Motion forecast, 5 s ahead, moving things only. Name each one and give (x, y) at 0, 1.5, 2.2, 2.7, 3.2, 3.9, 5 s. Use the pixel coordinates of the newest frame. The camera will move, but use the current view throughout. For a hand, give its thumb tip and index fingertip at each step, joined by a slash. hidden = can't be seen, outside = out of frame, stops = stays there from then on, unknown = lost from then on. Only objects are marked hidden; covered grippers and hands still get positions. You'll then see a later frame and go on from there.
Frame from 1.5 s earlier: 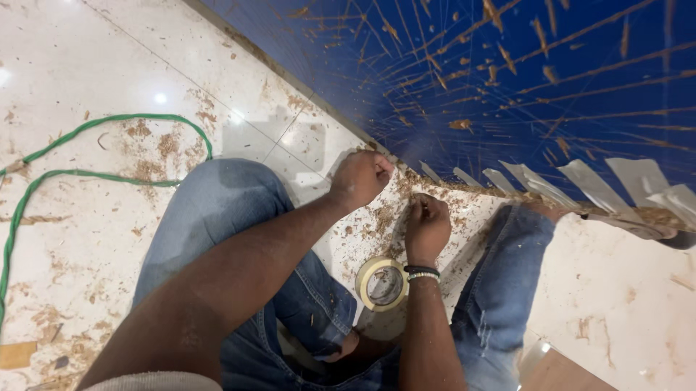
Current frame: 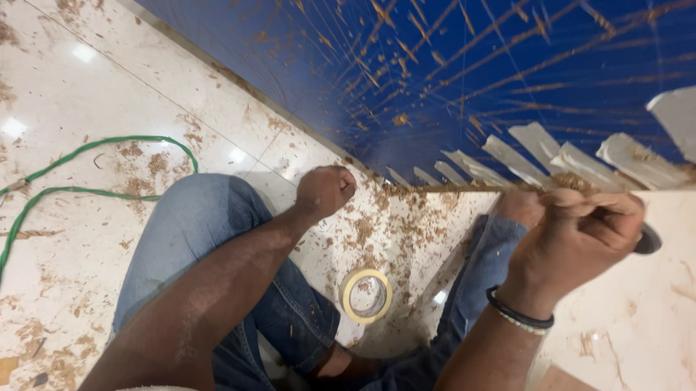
small strip of masking tape: hidden (393, 211) (380, 205) (393, 209) (380, 199) hidden hidden
left hand: (353, 184)/(351, 185) (382, 210)/(378, 211) (375, 209)/(370, 212) (383, 207)/(375, 208) (372, 204)/(365, 203) (328, 203)/(325, 198) (575, 125)/outside
right hand: (558, 192)/(584, 190) (398, 212)/(397, 208) (417, 199)/(431, 207) (415, 206)/(411, 199) (407, 197)/(398, 193) (454, 194)/(439, 189) (434, 187)/(432, 177)

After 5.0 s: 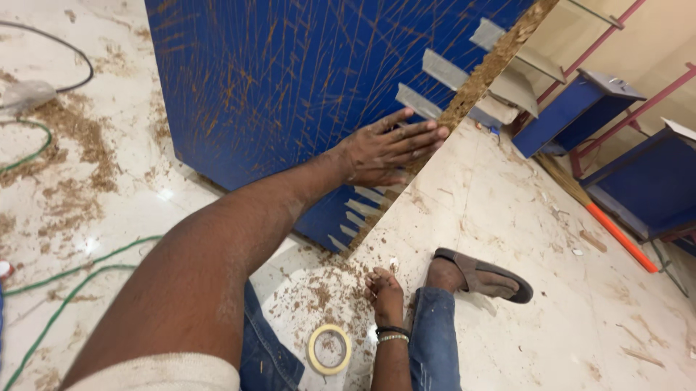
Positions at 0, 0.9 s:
left hand: (404, 192)/(439, 148) (430, 182)/(461, 137)
right hand: (379, 277)/(376, 270) (481, 117)/(484, 121)

